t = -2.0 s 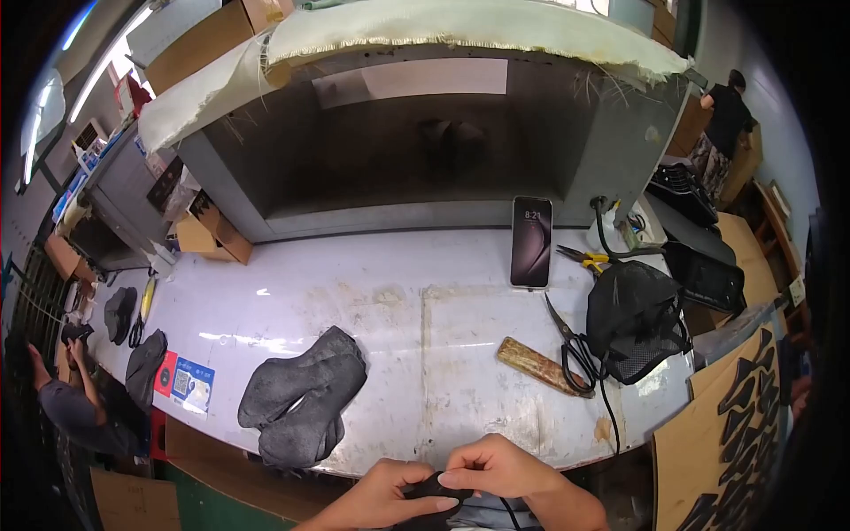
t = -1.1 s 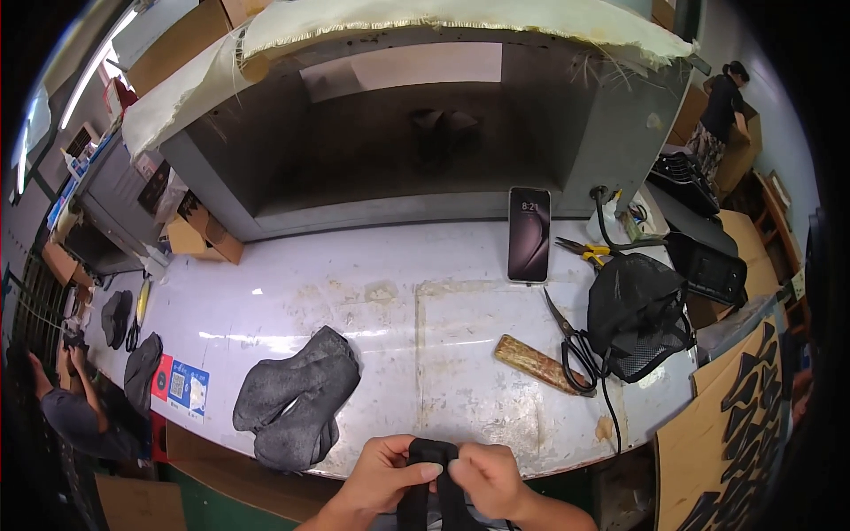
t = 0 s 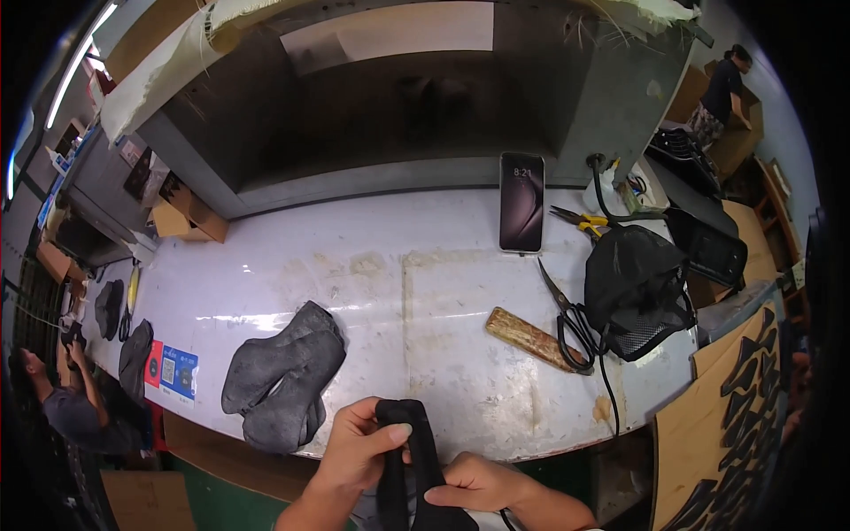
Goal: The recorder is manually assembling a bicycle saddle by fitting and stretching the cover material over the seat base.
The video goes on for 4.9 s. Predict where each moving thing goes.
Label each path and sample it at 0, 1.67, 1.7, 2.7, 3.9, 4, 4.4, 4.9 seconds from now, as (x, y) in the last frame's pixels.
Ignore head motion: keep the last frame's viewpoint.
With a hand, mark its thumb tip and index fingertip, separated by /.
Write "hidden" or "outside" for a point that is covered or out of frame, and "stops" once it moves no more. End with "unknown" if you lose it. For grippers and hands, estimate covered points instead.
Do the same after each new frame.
black covered bicycle saddle: (412, 475) (392, 504) (392, 503) (386, 409) (420, 393) (411, 400) (363, 417) (368, 440)
left hand: (402, 428)/(404, 415) (417, 441)/(406, 461) (419, 438)/(409, 460) (397, 419)/(385, 422) (440, 457)/(446, 462) (421, 444)/(440, 458) (437, 455)/(413, 415) (401, 475)/(410, 430)
right hand: (428, 500)/(444, 502) (439, 468)/(428, 452) (443, 463)/(433, 448) (419, 462)/(406, 422) (457, 417)/(444, 391) (453, 418)/(440, 395) (477, 410)/(520, 361) (442, 455)/(445, 433)

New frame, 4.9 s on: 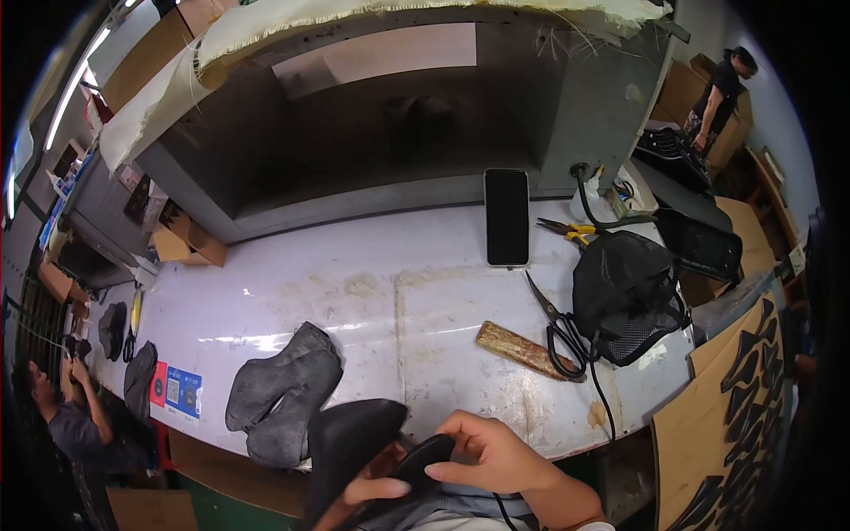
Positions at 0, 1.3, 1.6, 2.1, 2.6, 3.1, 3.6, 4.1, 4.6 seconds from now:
black covered bicycle saddle: (365, 451) (402, 478) (394, 476) (403, 476) (408, 472) (397, 457) (411, 460) (409, 460) (413, 450)
left hand: (398, 484)/(406, 441) (412, 477)/(434, 461) (418, 470)/(433, 458) (411, 464)/(421, 450) (401, 446)/(408, 439) (390, 437)/(410, 429) (361, 445)/(363, 446) (394, 451)/(377, 445) (368, 460)/(357, 471)
right hand: (436, 464)/(438, 443) (455, 446)/(450, 464) (475, 415)/(454, 450) (445, 446)/(454, 467) (444, 447)/(455, 471) (445, 452)/(441, 464) (454, 454)/(461, 453) (402, 486)/(409, 432) (384, 486)/(388, 435)

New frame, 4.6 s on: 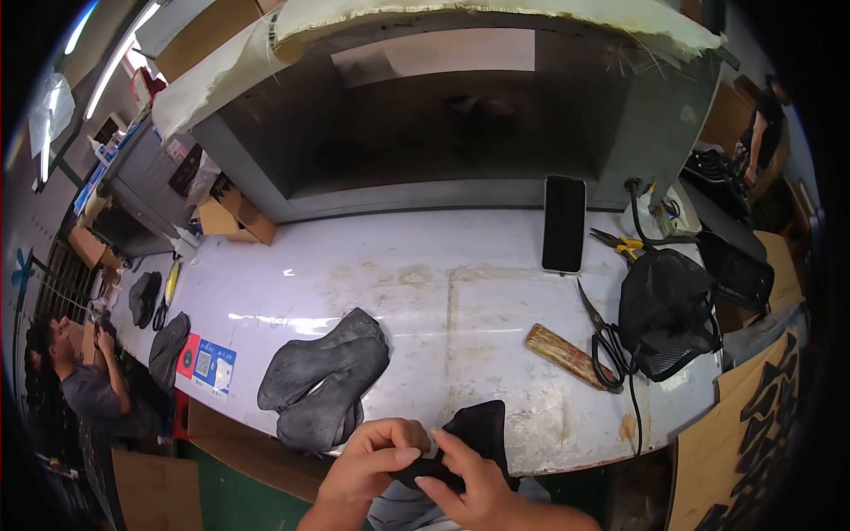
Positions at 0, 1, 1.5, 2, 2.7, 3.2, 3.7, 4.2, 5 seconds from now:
black covered bicycle saddle: (458, 445) (447, 474) (452, 478) (483, 452) (525, 438) (487, 405) (302, 445) hidden hidden
left hand: (412, 452)/(398, 461) (435, 448)/(423, 464) (438, 439)/(441, 459) (457, 425)/(461, 447) (440, 417)/(458, 425) (414, 431)/(455, 457) (416, 417)/(424, 429) (398, 431)/(407, 456) (446, 411)/(446, 426)
right hand: (423, 479)/(438, 427) (456, 466)/(465, 417) (466, 476)/(477, 410) (495, 445)/(523, 383) (626, 401)/(573, 383) (550, 465)/(512, 414) (397, 507)/(379, 477) (578, 464)/(576, 459) outside

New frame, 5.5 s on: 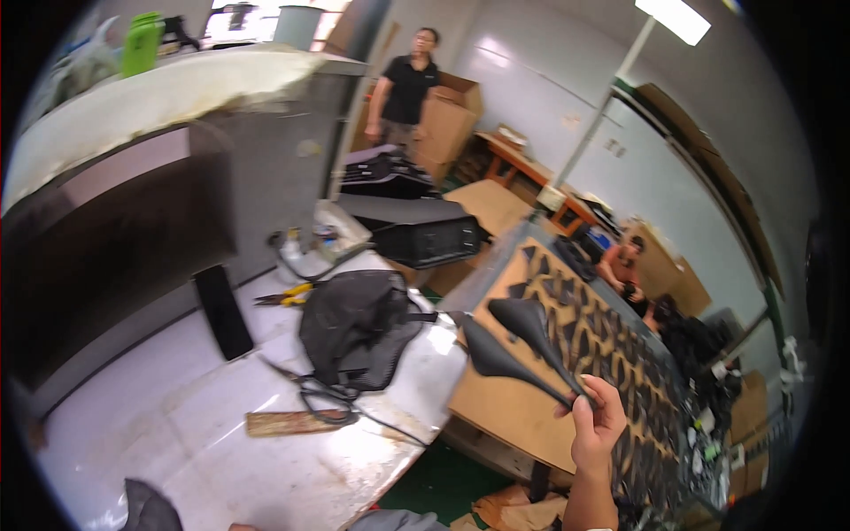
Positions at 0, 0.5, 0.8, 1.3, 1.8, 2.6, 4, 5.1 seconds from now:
black split saddle base: (521, 349) (259, 524) outside outside outside outside hidden (263, 530)
dark fabric saddle cover: (150, 508) (150, 508) (150, 508) (150, 508) outside hidden (276, 527) (270, 528)
left hand: (249, 529)/outside outside outside/(173, 527) outside outside unknown
right hand: (581, 400)/(586, 380) (329, 501)/(317, 490) (315, 493)/(305, 466) outside/(262, 530) (183, 524)/(173, 523) outside (335, 487)/(358, 495) (333, 494)/(343, 492)

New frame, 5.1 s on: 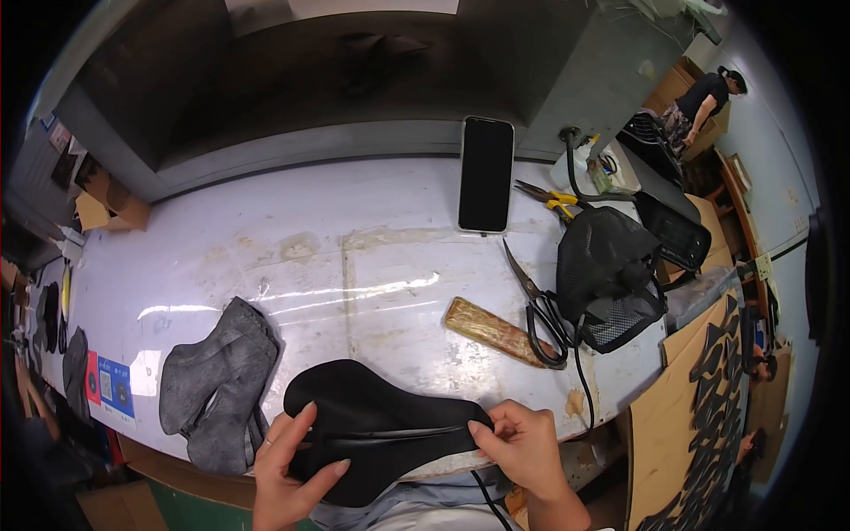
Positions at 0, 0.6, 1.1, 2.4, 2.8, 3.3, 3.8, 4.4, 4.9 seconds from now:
black split saddle base: (379, 435) (363, 432) outside (417, 525) (549, 445) (563, 442) (560, 440) (563, 466) (541, 467)
dark fabric saddle cover: (372, 425) (361, 425) outside outside (518, 530) (544, 521) (521, 522) (525, 530) (528, 527)
left hand: (344, 471)/(312, 406) (347, 464)/(268, 422) outside (274, 499)/(276, 480) (369, 486)/(382, 479) (409, 501)/(424, 490) (397, 508)/(408, 496) (417, 520)/(427, 509) (418, 519)/(427, 501)
right hand: (475, 428)/(485, 431) (483, 420)/(478, 423) (557, 445)/(413, 428) (475, 522)/(511, 468) (443, 479)/(466, 473) (459, 483)/(457, 469) (449, 505)/(432, 483) (444, 519)/(447, 514) (447, 518)/(440, 507)

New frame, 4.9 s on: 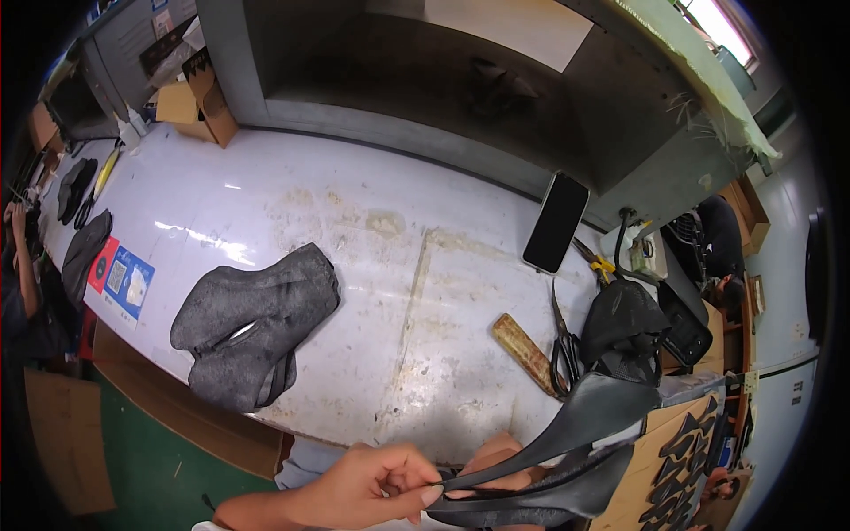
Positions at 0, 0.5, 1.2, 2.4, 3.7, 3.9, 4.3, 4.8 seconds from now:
black split saddle base: (564, 451) (538, 445) (550, 428) (491, 435) (439, 471) (446, 481) (440, 488) (443, 500)
dark fabric saddle cover: (545, 502) (543, 481) (558, 461) (514, 467) (447, 518) (430, 524) (413, 523) (429, 527)
left hand: (432, 492)/(444, 477) (419, 488)/(449, 461) (440, 509)/(467, 473) (458, 446)/(439, 375) (406, 495)/(431, 426) (443, 497)/(471, 436) (422, 495)/(448, 452) (436, 516)/(455, 482)
right hand: (453, 499)/(459, 482) (470, 471)/(463, 459) (474, 480)/(488, 456) (469, 452)/(446, 451) (455, 489)/(477, 484) (437, 502)/(455, 494) (438, 518)/(462, 504) (437, 524)/(470, 506)

